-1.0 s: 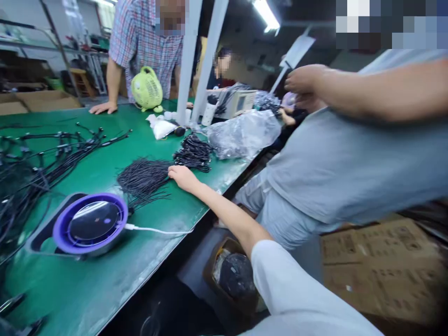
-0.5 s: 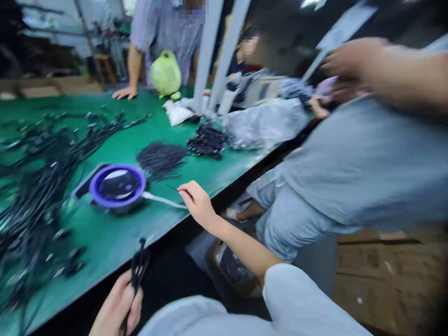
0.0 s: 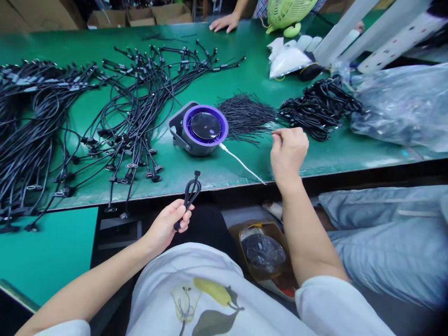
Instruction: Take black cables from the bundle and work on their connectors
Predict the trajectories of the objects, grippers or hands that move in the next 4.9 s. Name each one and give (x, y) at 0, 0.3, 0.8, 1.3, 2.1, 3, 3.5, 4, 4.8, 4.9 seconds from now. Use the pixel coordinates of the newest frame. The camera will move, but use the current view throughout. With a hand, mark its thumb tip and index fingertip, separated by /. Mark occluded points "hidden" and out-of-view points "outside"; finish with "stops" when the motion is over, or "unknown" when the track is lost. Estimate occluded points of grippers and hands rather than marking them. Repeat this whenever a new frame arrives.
black cable with connectors: (190, 194) (193, 196) (191, 194) (191, 204) (206, 228) (225, 247) (227, 237) (183, 185) (196, 195) (196, 194)
thin black twist tie: (269, 133) (205, 195) (232, 170) (260, 144) hidden hidden hidden hidden hidden hidden
left hand: (190, 206)/(192, 210) (190, 204)/(198, 201) (189, 204)/(191, 212) (196, 221)/(201, 207) (199, 237)/(209, 229) (216, 253)/(222, 261) (211, 256)/(213, 267) (148, 206)/(157, 210) (173, 202)/(186, 193) (172, 201)/(185, 194)
right hand: (276, 136)/(272, 138) (210, 194)/(208, 198) (194, 211)/(190, 212) (270, 148)/(267, 149) (235, 217)/(224, 217) (249, 236)/(246, 239) (261, 238)/(261, 219) (249, 220)/(247, 222) (255, 218)/(245, 216) (261, 215)/(251, 211)

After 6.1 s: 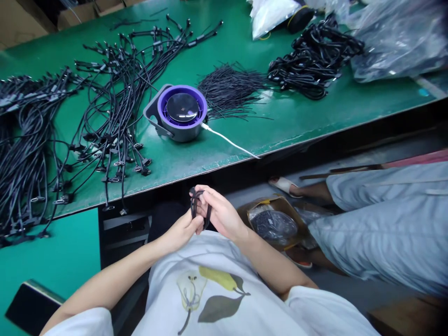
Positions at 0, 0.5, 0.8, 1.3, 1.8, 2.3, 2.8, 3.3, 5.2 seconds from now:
black cable with connectors: (197, 205) (205, 221) (196, 225) (198, 211) (193, 200) (189, 193) hidden hidden (192, 238)
thin black twist tie: hidden hidden hidden hidden (244, 80) (179, 198) hidden hidden hidden
left hand: (203, 212)/(201, 223) (205, 217)/(209, 232) (203, 214)/(208, 225) (196, 205)/(200, 221) (189, 199)/(196, 212) (184, 194)/(187, 186) (192, 203)/(191, 218) (200, 209)/(194, 222) (196, 213)/(197, 213)
right hand: (204, 189)/(199, 195) (218, 176)/(201, 191) (205, 191)/(196, 206) (236, 83)/(236, 88) (250, 78)/(247, 83) (191, 203)/(191, 205) (186, 223)/(193, 213) (193, 223)/(198, 217) (202, 233)/(195, 235)

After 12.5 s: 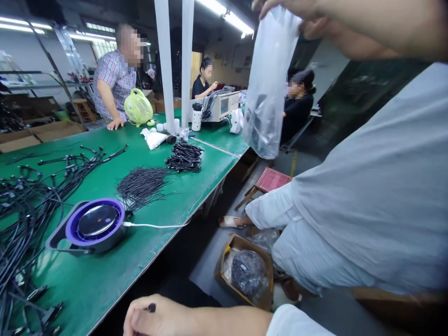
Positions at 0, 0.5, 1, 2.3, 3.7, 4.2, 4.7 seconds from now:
black cable with connectors: (150, 309) (148, 302) (165, 317) hidden (160, 327) hidden hidden
right hand: (129, 322)/(128, 335) (119, 322)/(135, 324) outside outside outside outside outside

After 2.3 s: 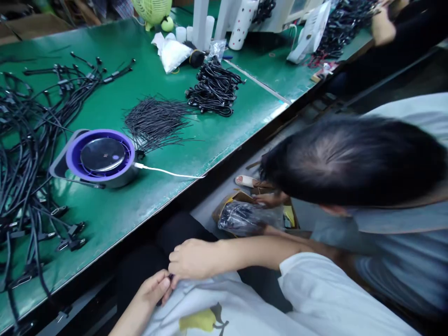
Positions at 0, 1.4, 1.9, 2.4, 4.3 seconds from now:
left hand: (171, 273)/(173, 290) (164, 273)/(161, 264) (174, 283)/(160, 292) (159, 270)/(156, 253) unknown
right hand: (173, 281)/(177, 272) (168, 294)/(165, 280) (171, 303)/(164, 287) (165, 269)/(175, 280) unknown

